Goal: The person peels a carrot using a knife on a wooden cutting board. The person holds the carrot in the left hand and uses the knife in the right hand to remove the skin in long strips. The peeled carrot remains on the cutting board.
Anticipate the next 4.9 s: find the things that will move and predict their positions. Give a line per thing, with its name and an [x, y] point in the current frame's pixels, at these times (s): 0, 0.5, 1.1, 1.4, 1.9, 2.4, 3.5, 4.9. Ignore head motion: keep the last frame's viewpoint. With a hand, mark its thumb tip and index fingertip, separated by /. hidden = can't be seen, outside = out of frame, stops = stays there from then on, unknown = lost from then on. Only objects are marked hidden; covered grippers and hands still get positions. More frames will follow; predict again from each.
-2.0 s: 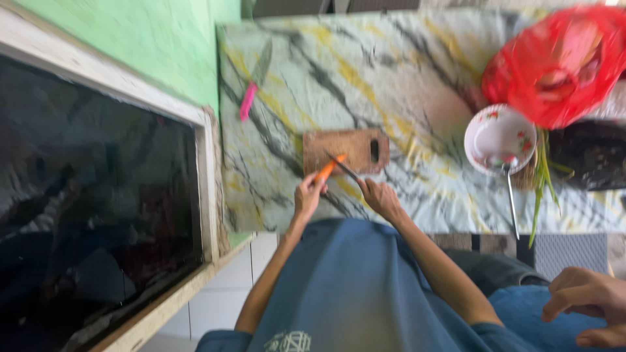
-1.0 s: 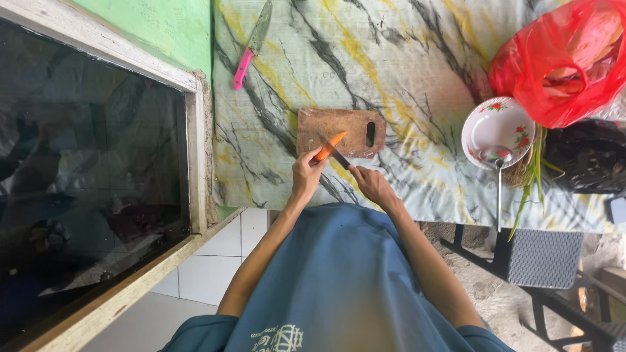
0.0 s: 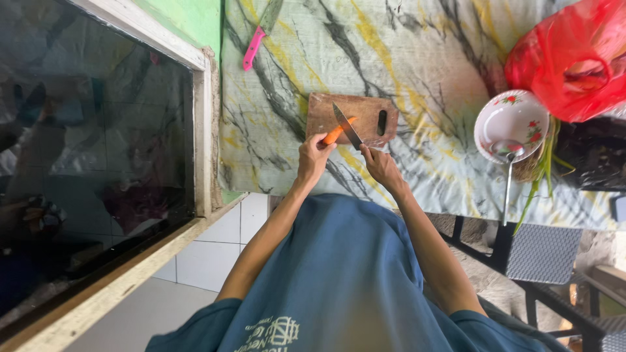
right hand: [362, 148]/[363, 157] [356, 152]/[353, 147] [364, 152]/[366, 160] [366, 153]/[368, 160] [372, 145]/[369, 150] [372, 150]/[368, 143] [366, 150]/[365, 155] [368, 147]/[373, 153]

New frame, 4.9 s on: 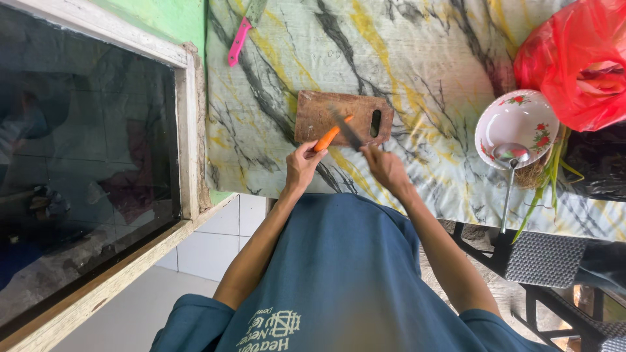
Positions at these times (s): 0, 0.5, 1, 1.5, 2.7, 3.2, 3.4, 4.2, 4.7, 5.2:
steel knife with a gray handle: [355, 141] [353, 145] [368, 137] [368, 136] [359, 143] [363, 145] [359, 148] [372, 144] [369, 139] [349, 153]

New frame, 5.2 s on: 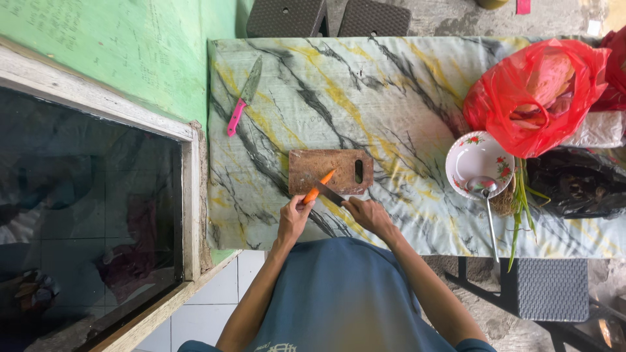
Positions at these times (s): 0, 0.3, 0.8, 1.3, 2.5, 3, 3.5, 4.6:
steel knife with a gray handle: [336, 198] [339, 192] [334, 198] [348, 188] [344, 186] [349, 183] [333, 200] [361, 94]
left hand: [313, 202]/[308, 198] [312, 200]/[309, 199] [309, 196]/[313, 200] [304, 197]/[312, 203] [300, 198]/[306, 201] [306, 199]/[308, 200] [312, 201]/[309, 198] [305, 200]/[304, 197]
right hand: [346, 202]/[354, 207] [351, 200]/[354, 207] [344, 202]/[349, 206] [356, 198]/[358, 200] [350, 196]/[354, 201] [355, 193]/[358, 194] [343, 207]/[343, 209] [367, 110]/[362, 117]

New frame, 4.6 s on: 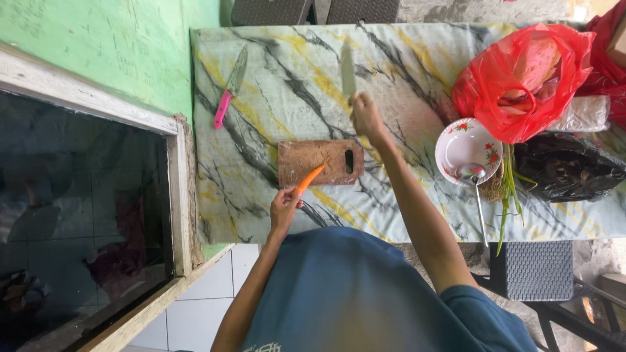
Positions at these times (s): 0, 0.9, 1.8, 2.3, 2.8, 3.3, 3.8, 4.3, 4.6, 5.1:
steel knife with a gray handle: [349, 87] [326, 191] [351, 177] [353, 177] [353, 177] [353, 177] [350, 183] [350, 170] [324, 191] [342, 174]
right hand: [355, 102]/[351, 109] [336, 196]/[339, 198] [358, 198]/[362, 180] [376, 273]/[377, 279] [378, 261]/[377, 254] [387, 232]/[389, 238] [353, 198]/[359, 179] [354, 188]/[359, 182] [334, 193]/[336, 194] [344, 183]/[349, 187]

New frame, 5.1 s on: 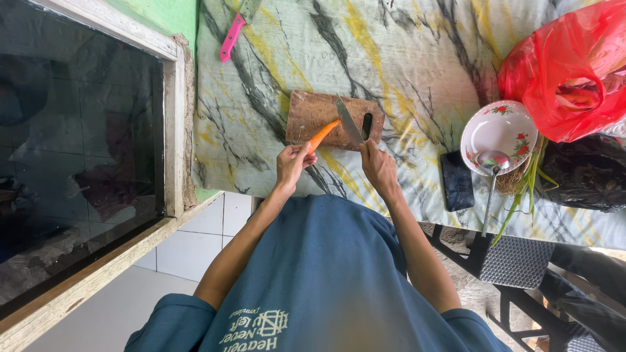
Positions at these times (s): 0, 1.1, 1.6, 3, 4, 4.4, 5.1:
orange carrot: [322, 136] [318, 133] [316, 132] [320, 136] [321, 145] [318, 148] [314, 143]
steel knife with a gray handle: [356, 136] [372, 131] [364, 128] stops
black smartphone: [457, 180] [457, 180] [455, 173] [395, 255] [387, 250] [390, 256] hidden
left hand: [307, 144]/[307, 148] [303, 145]/[304, 150] [301, 148]/[301, 149] [306, 154]/[304, 155] [308, 166]/[303, 166] [304, 164]/[299, 163] [304, 161]/[300, 160]
right hand: [359, 149]/[363, 154] [377, 151]/[381, 139] [435, 172]/[473, 170] [386, 242]/[380, 241] [376, 239]/[374, 240] [377, 240]/[374, 242] [381, 230]/[379, 234]

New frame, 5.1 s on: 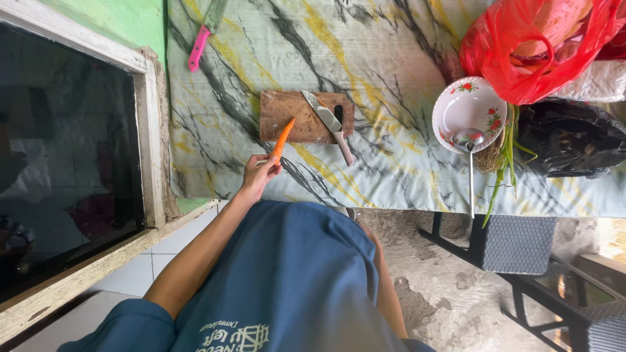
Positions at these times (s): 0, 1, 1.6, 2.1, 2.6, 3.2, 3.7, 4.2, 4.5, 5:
steel knife with a gray handle: [333, 124] [337, 134] [344, 101] [362, 155] [333, 146] [324, 150] [328, 152] [329, 153] [325, 153] [321, 157]
left hand: [273, 157]/[270, 158] [275, 153]/[280, 157] [278, 158]/[280, 159] [276, 158]/[279, 159] [277, 150]/[280, 149] [273, 148]/[280, 156] [271, 148]/[283, 157] [271, 151]/[284, 160] stops
right hand: [356, 225]/[355, 230] [332, 161]/[346, 146] [343, 106]/[339, 123] [362, 157]/[360, 174] [334, 152]/[334, 154] [325, 152]/[331, 157] stops

